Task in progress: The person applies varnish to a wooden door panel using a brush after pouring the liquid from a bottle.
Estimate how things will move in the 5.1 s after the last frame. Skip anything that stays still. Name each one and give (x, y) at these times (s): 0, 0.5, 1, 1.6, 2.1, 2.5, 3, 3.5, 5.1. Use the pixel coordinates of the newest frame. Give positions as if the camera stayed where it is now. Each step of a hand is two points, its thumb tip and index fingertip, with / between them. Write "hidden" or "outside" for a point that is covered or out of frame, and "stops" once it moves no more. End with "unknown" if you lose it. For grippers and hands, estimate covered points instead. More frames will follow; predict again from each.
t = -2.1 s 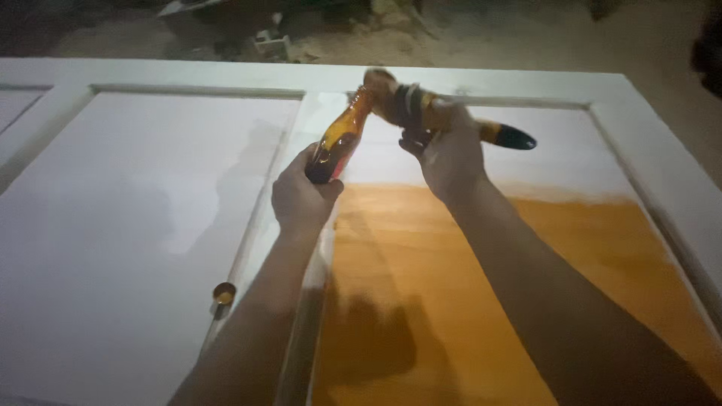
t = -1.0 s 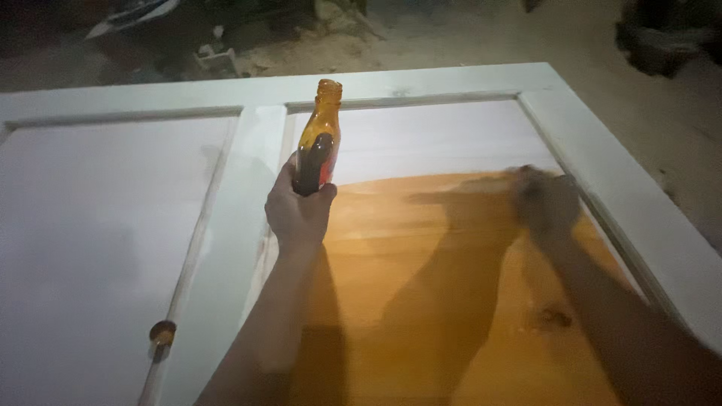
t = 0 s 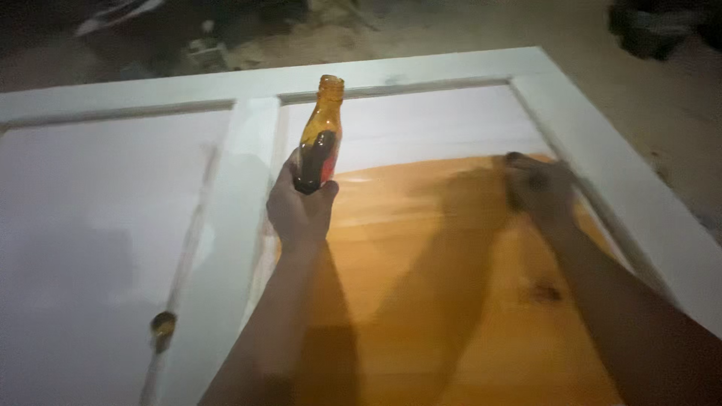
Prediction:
amber varnish bottle with red label: (320, 136) (375, 128) (361, 157) (349, 157) (374, 152) (339, 150) (232, 156) (263, 149) (267, 158)
paintbrush with yellow and black handle: (528, 177) (513, 171) (474, 166) (460, 155) (506, 149) (479, 166) (334, 190) (395, 178) (406, 193)
left hand: (333, 185)/(305, 155) (382, 178)/(356, 145) (354, 207)/(338, 163) (316, 182)/(327, 147) (377, 200)/(356, 166) (354, 195)/(331, 171) (261, 196)/(234, 174) (290, 191)/(267, 171) (299, 203)/(271, 178)
right hand: (510, 165)/(500, 174) (509, 159)/(504, 171) (462, 163)/(448, 168) (461, 149)/(438, 148) (509, 131)/(501, 134) (477, 157)/(477, 160) (321, 191)/(317, 181) (383, 193)/(380, 172) (409, 195)/(412, 187)

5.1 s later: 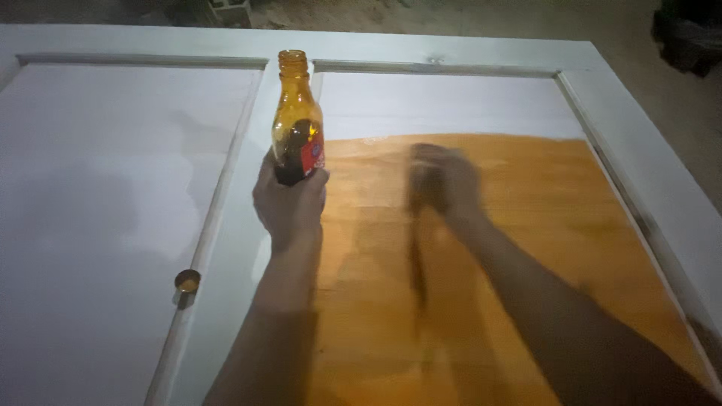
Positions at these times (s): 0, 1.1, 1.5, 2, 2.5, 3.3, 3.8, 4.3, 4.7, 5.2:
amber varnish bottle with red label: (297, 121) (343, 168) (325, 174) (279, 114) (256, 100) (253, 95) (258, 100) (254, 92) (267, 83) (325, 89)
paintbrush with yellow and black handle: (425, 175) (498, 152) (452, 173) (364, 147) (339, 121) (381, 82) (344, 92) (412, 99) (377, 75) (438, 97)
left hand: (324, 171)/(298, 143) (317, 213)/(316, 164) (292, 214)/(298, 167) (284, 169)/(259, 130) (280, 130)/(252, 109) (278, 122)/(247, 106) (283, 129)/(254, 110) (282, 129)/(259, 118) (292, 123)/(270, 110) (300, 130)/(292, 87)
right hand: (428, 178)/(432, 170) (497, 138)/(469, 134) (450, 156)/(423, 151) (340, 146)/(329, 132) (332, 129)/(323, 115) (366, 86)/(373, 82) (346, 97)/(339, 87) (406, 101)/(406, 95) (377, 63)/(361, 74) (442, 82)/(436, 83)

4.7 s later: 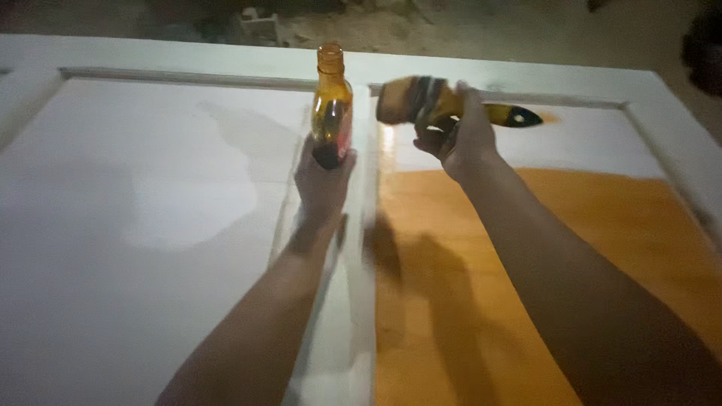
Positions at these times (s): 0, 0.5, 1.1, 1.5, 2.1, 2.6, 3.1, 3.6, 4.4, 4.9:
amber varnish bottle with red label: (332, 111) (397, 120) (387, 144) (383, 142) (395, 141) (390, 130) (332, 120) (332, 130) stops
paintbrush with yellow and black handle: (451, 107) (534, 137) (522, 150) (541, 152) (510, 154) (502, 127) (535, 173) (444, 185) (389, 190) (512, 175)
left hand: (354, 153)/(332, 137) (364, 161)/(362, 117) (356, 185)/(355, 142) (353, 187)/(350, 144) (345, 160)/(365, 126) (367, 170)/(360, 128) (358, 164)/(322, 142) (358, 169)/(316, 146) (359, 171)/(322, 149) (357, 167)/(316, 145)
right hand: (454, 95)/(433, 105) (546, 123)/(527, 121) (525, 132)/(513, 119) (562, 137)/(540, 141) (513, 136)/(491, 137) (530, 108)/(492, 113) (522, 163)/(521, 169) (432, 199)/(427, 172) (386, 202)/(388, 183) (500, 179)/(504, 164)

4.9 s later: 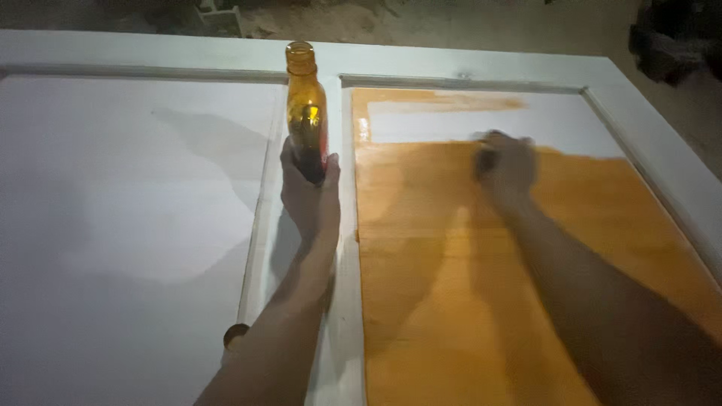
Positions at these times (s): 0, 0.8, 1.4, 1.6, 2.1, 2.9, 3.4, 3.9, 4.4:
amber varnish bottle with red label: (307, 116) (321, 117) (317, 124) (313, 125) (315, 125) (396, 132) (373, 109) (323, 107) (307, 115)
paintbrush with yellow and black handle: (487, 156) (400, 138) (396, 134) (395, 118) (437, 113) (518, 147) (474, 108) (456, 126) (480, 112)
left hand: (335, 155)/(290, 134) (342, 159)/(302, 140) (340, 161)/(301, 142) (339, 163)/(301, 145) (338, 165)/(301, 143) (346, 140)/(370, 110) (358, 159)/(343, 115) (344, 151)/(305, 126) (331, 155)/(294, 134)
right hand: (477, 160)/(479, 145) (407, 115)/(391, 119) (391, 116)/(390, 121) (389, 121)/(384, 123) (419, 117)/(420, 121) (517, 129)/(497, 133) (496, 94)/(462, 103) (443, 122)/(448, 108) (451, 107)/(452, 105)

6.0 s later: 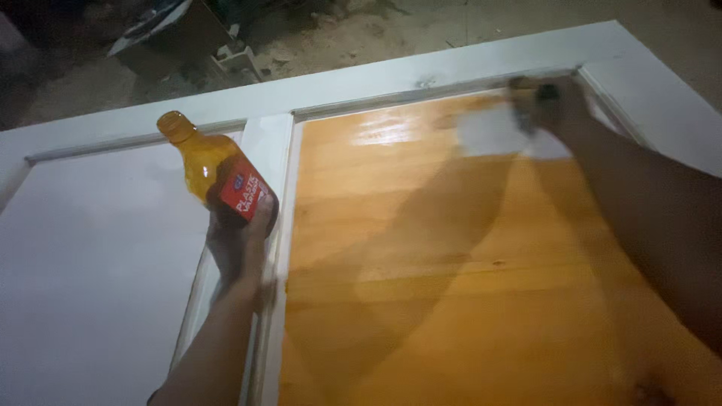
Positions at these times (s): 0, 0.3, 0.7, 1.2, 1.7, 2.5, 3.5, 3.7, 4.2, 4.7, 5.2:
amber varnish bottle with red label: (223, 176) (227, 175) (234, 179) (276, 154) (429, 125) (374, 127) (361, 123) (365, 128) (360, 124) (374, 117) (381, 134)
paintbrush with yellow and black handle: (532, 92) (448, 122) (463, 145) (564, 149) (563, 130) (498, 116) (501, 75) (589, 67) (637, 157) (463, 179) (465, 155)
left hand: (267, 199)/(232, 184) (270, 199)/(246, 188) (278, 204)/(243, 193) (303, 199)/(292, 186) (376, 143)/(395, 110) (402, 151)/(381, 138) (396, 155)/(365, 145) (398, 162)/(372, 154) (388, 160)/(363, 152) (397, 164)/(372, 144) (393, 187)/(365, 158)
right hand: (529, 81)/(511, 87) (442, 148)/(443, 141) (452, 152)/(450, 136) (542, 147)/(544, 139) (566, 115)/(537, 116) (491, 111)/(485, 99) (487, 103)/(479, 90) (554, 76)/(560, 76) (616, 150)/(612, 150) (465, 191)/(452, 175) (490, 141)/(463, 142)

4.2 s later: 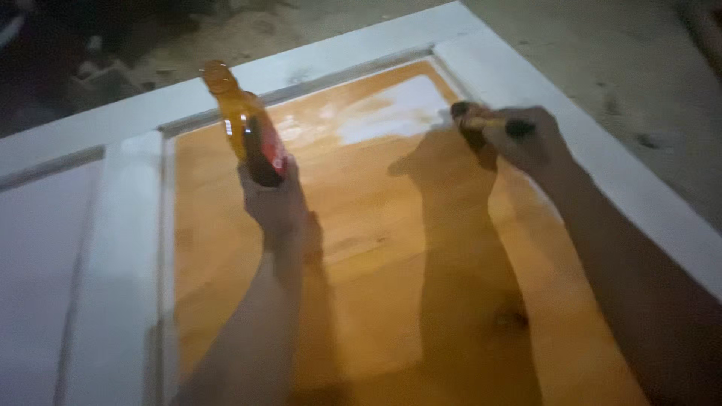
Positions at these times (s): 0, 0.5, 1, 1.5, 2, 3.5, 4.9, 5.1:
amber varnish bottle with red label: (248, 127) (257, 118) (265, 134) (305, 143) (304, 147) (259, 149) (274, 131) (264, 131)
paintbrush with yellow and black handle: (491, 121) (364, 165) (360, 142) (420, 108) (416, 100) (362, 155) (434, 85) (402, 112)
left hand: (286, 159)/(258, 155) (292, 160)/(262, 145) (290, 183)/(256, 160) (273, 184)/(266, 141) (296, 197)/(279, 157) (295, 187)/(280, 184) (308, 178)/(291, 169) (302, 178)/(285, 171)
right hand: (473, 118)/(474, 118) (368, 176)/(353, 162) (379, 126)/(356, 131) (430, 103)/(405, 95) (418, 84)/(395, 84) (370, 139)/(360, 132) (393, 94)/(401, 108) (382, 107)/(386, 115)

